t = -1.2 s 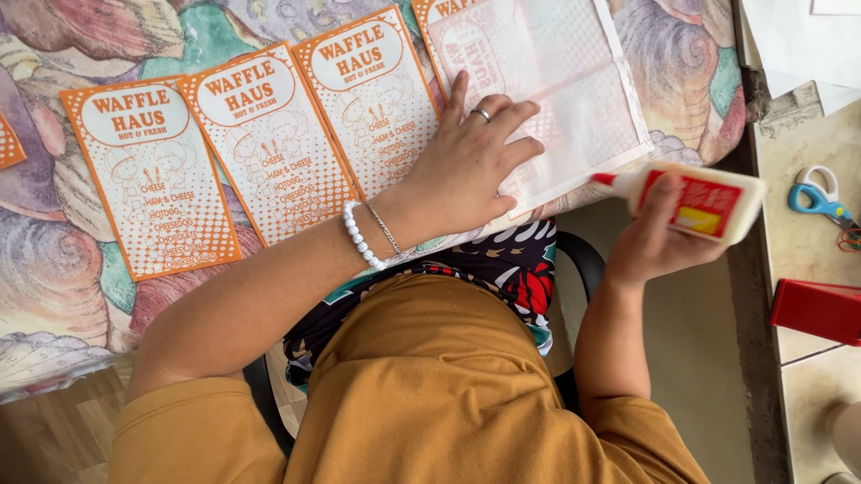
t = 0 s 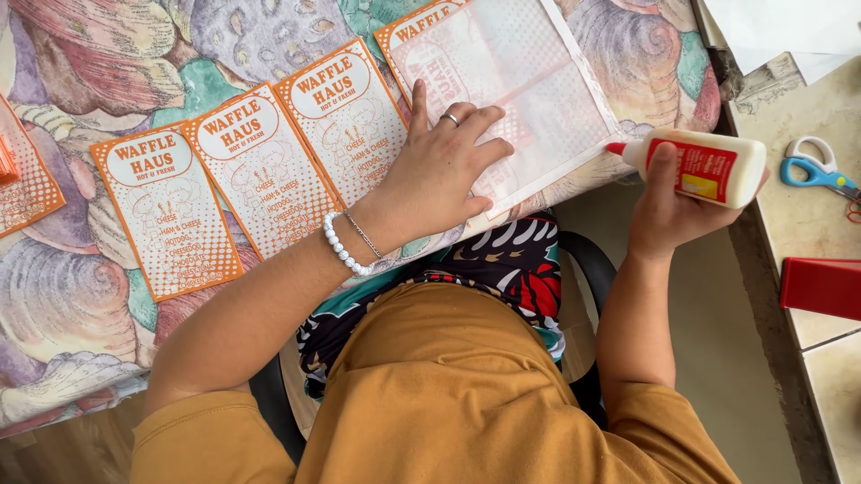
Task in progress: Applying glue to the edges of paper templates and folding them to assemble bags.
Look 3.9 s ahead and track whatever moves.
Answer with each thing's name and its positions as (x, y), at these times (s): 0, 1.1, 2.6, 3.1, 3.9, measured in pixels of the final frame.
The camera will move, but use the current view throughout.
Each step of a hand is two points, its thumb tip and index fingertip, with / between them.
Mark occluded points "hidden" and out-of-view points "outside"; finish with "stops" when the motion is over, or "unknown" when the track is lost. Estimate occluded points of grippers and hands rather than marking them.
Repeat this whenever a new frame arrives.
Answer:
white glue bottle with red cap: (700, 168) (731, 163) (698, 135) stops
orange and white Waffle Haus paper bag template: (509, 104) (528, 103) (563, 137) (551, 163) (539, 253)
left hand: (487, 206)/(507, 151) (504, 160)/(509, 120) (530, 152)/(532, 111) (517, 166)/(522, 102) (512, 217)/(506, 187)
right hand: (672, 150)/(763, 172) (714, 143)/(734, 153) (688, 169)/(762, 146) (647, 221)/(698, 204) (564, 227)/(686, 146)

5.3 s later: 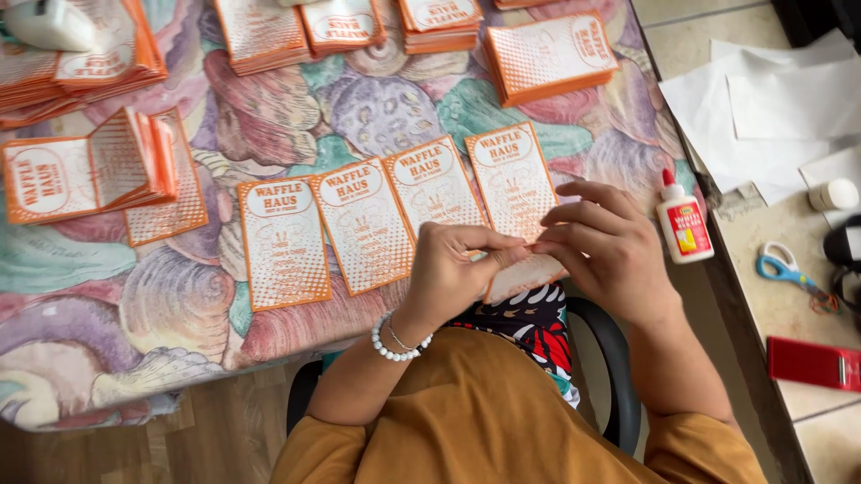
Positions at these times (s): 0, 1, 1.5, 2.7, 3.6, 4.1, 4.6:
orange and white Waffle Haus paper bag template: (526, 269) (517, 215) (518, 208) (562, 215) (551, 217) (557, 215) (560, 208)
left hand: (524, 249)/(523, 243) (456, 198)/(455, 193) (433, 195)/(434, 193) (517, 240)/(523, 203) (510, 248)/(521, 203) (511, 250)/(524, 205) (518, 249)/(521, 205)
right hand: (533, 237)/(543, 239) (570, 210)/(594, 120) (584, 182)/(622, 136) (597, 177)/(612, 152) (570, 214)/(561, 179) (607, 202)/(596, 173) (656, 241)/(679, 203)

